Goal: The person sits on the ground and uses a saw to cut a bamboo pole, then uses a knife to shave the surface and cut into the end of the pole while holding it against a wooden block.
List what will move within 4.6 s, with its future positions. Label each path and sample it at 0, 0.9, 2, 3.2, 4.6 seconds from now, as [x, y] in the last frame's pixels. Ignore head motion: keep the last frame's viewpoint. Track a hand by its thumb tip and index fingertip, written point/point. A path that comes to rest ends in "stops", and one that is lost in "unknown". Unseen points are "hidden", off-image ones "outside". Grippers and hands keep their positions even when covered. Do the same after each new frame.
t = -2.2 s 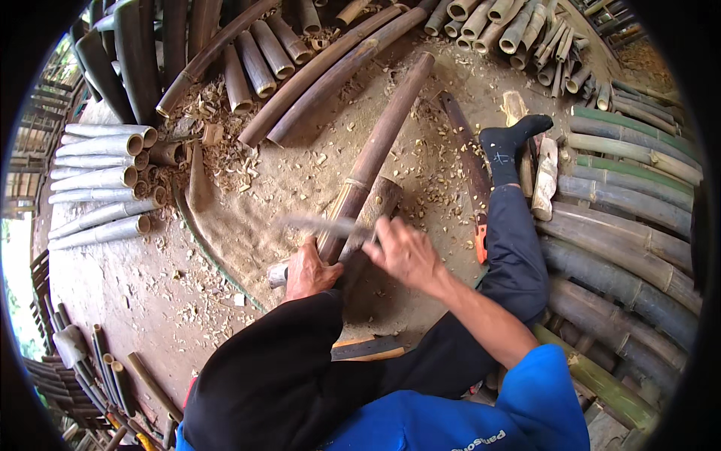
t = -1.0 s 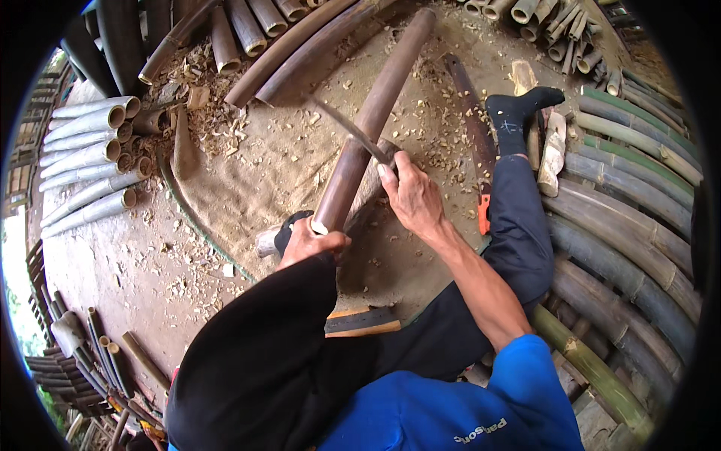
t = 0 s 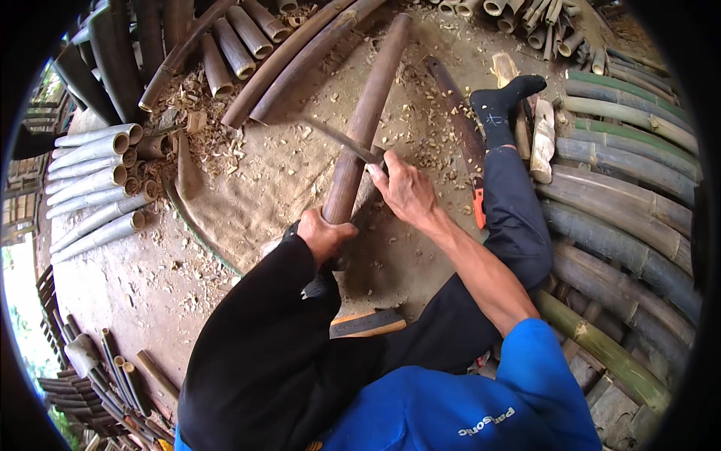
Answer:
long knife with black handle: [351, 145] [336, 194] [359, 152] [360, 190] [370, 177]
brown bamboo pole with pale shaved node: [366, 120] [363, 127] [376, 121] [379, 133] [381, 138]
left hand: [353, 231]/[337, 226] [358, 244]/[352, 243] [363, 238]/[348, 232] [361, 246]/[353, 233] [370, 250]/[363, 245]
right hand: [365, 175]/[382, 168] [374, 185]/[392, 180] [376, 178]/[398, 172] [394, 185]/[413, 181] [395, 193]/[410, 186]

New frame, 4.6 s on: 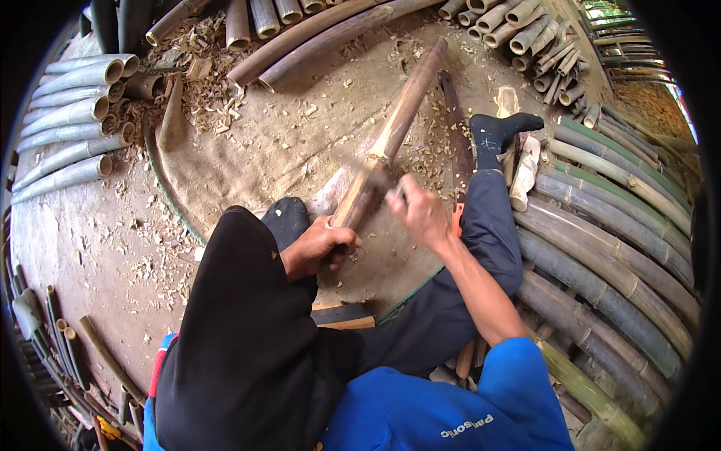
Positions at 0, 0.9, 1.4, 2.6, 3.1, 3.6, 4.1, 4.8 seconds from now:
long knife with black handle: [370, 171] [383, 165] [376, 161] [402, 164] [429, 170] [404, 166] [407, 167] [401, 166]
brown bamboo pole with pale shaved node: [392, 138] [393, 129] [387, 131] [385, 128] [382, 128] [246, 29] [271, 36] [271, 36]
dark purplish-brown bamboo pole: [344, 30] [344, 30] [344, 30] [344, 30] [344, 30] [344, 30] [344, 30] [362, 31]
left hand: [357, 244]/[349, 238] [362, 235]/[348, 216] [361, 240]/[353, 224] [340, 237]/[357, 238] [349, 258]/[355, 242] [218, 134]/[210, 112] [279, 75]/[276, 52] [335, 126]/[326, 85]
right hand: [392, 193]/[405, 190] [400, 184]/[414, 188] [398, 184]/[412, 182] [393, 182]/[406, 184] [425, 179]/[417, 196] [405, 187]/[414, 195] stops

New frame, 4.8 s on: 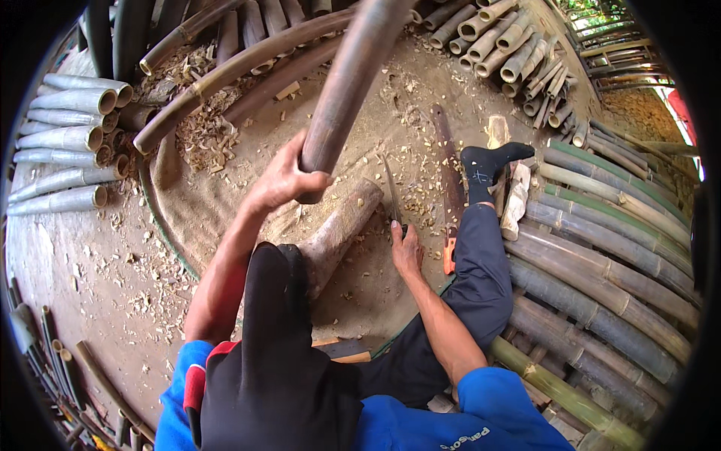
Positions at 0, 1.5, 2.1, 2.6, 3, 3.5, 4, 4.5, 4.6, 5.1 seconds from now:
long knife with black handle: [393, 201] [373, 203] [389, 206] [388, 209] [382, 215] [392, 213] [357, 215] [359, 214] [350, 208] [366, 199]
dark purplish-brown bamboo pole: [355, 68] [199, 178] [194, 178] [191, 181] [188, 189] [182, 188] [183, 196] [183, 197] stops
left hand: [330, 171]/[319, 125] [147, 148]/[151, 145] [148, 160]/[152, 136] [142, 147]/[139, 149] [135, 165]/[140, 149] [135, 162]/[138, 154] [130, 184]/[132, 164] [138, 170]/[138, 167] [130, 183]/[136, 171] [136, 173]/[130, 177]
right hand: [395, 221]/[405, 229] [376, 242]/[390, 239] [378, 251]/[393, 244] [374, 252]/[389, 241] [367, 256]/[382, 245] [373, 254]/[387, 242] [366, 254]/[381, 249] [366, 251]/[380, 243] [363, 255]/[378, 245] [371, 260]/[387, 247]

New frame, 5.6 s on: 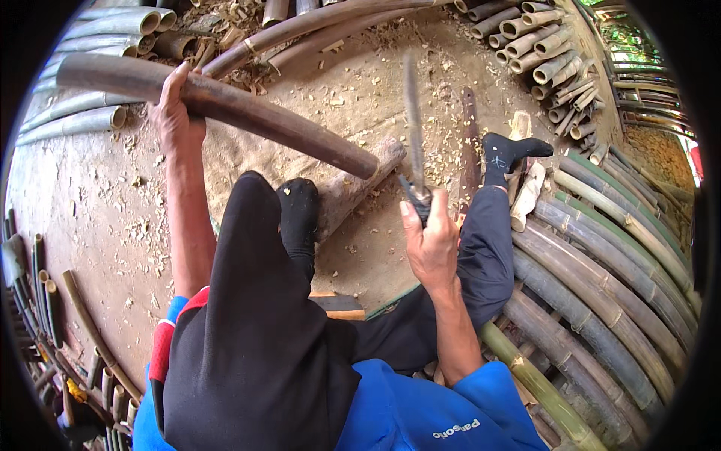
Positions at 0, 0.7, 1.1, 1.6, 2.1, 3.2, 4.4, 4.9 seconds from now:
long knife with black handle: [416, 147] [404, 167] [397, 157] [402, 137] [422, 137] [399, 172] [434, 136] [426, 172]
dark purplish-brown bamboo pole: [220, 101] [262, 98] [235, 97] [233, 93] [237, 87] [238, 87] [216, 113] [210, 125]
left hand: [188, 67]/[180, 68] [223, 53]/[220, 54] [203, 50]/[189, 59] [205, 47]/[191, 55] [201, 51]/[193, 49] [200, 54]/[206, 45] [175, 79]/[181, 71] [162, 115]/[164, 82]
right hand: [404, 205]/[421, 200] [401, 221]/[414, 217] [405, 205]/[417, 199] [397, 189]/[415, 184] [403, 198]/[420, 184] [401, 200]/[414, 199] [409, 204]/[425, 198] [398, 218]/[412, 210]

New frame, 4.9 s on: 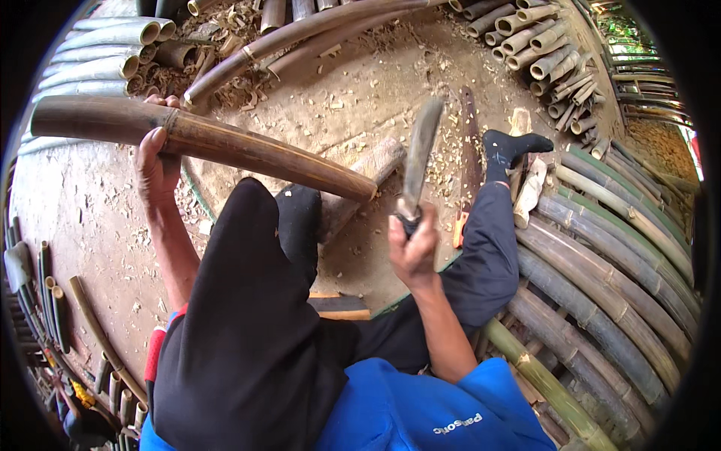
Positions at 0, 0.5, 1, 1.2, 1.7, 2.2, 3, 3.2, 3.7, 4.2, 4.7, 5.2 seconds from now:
long knife with black handle: [416, 169] [376, 180] [380, 213] [380, 213] [380, 213] [380, 213] [380, 164] [386, 162] [373, 165] [367, 150] [384, 141] [389, 167]
dark purplish-brown bamboo pole: [203, 138] [193, 158] [217, 169] [221, 151] [221, 151] [221, 151] [196, 8] [223, 25] [226, 117] stops
left hand: [159, 131]/[160, 99] [156, 159]/[160, 118] [188, 186]/[189, 185] [200, 208]/[200, 206] [218, 240]/[215, 237] [221, 228]/[205, 219] outside outside [206, 82]/[197, 86] [205, 85]/[197, 82] [198, 86]/[194, 86] [202, 93]/[201, 85]
right hand: [391, 216]/[405, 208] [378, 216]/[393, 214] [448, 254]/[437, 224] outside outside outside [379, 202]/[396, 196] [375, 201]/[379, 203] [377, 212]/[392, 200] [370, 207]/[388, 199] [379, 206]/[400, 198] [379, 211]/[393, 206]

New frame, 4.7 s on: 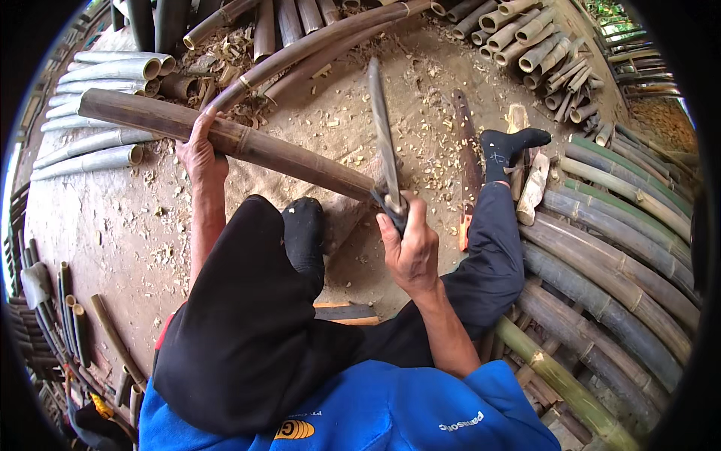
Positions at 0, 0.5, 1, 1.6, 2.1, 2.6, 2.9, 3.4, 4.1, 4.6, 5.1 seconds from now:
long knife with black handle: [386, 152] [395, 177] [386, 185] [382, 181] [384, 176] [379, 167] [394, 187] [380, 172] [415, 190] [422, 185] [380, 181]
dark purplish-brown bamboo pole: [234, 140] [235, 137] [230, 142] [232, 149] [229, 150] [225, 157] [236, 146] [230, 147] stops
left hand: [210, 109]/[206, 109] [214, 116]/[213, 108] [213, 118]/[205, 116] [200, 128]/[198, 126] [205, 126]/[202, 120] [193, 129]/[195, 130] [217, 124]/[212, 121] [213, 129]/[205, 124] [207, 130]/[203, 120] [211, 124]/[207, 125] [209, 130]/[205, 123]
right hand: [381, 214]/[402, 205] [386, 220]/[399, 214] [382, 214]/[397, 209] [385, 223]/[401, 220] [387, 226]/[401, 222] [382, 220]/[397, 212] [400, 225]/[415, 223] [388, 217]/[403, 215] [396, 229]/[410, 220] [394, 229]/[411, 216] [387, 223]/[402, 217]

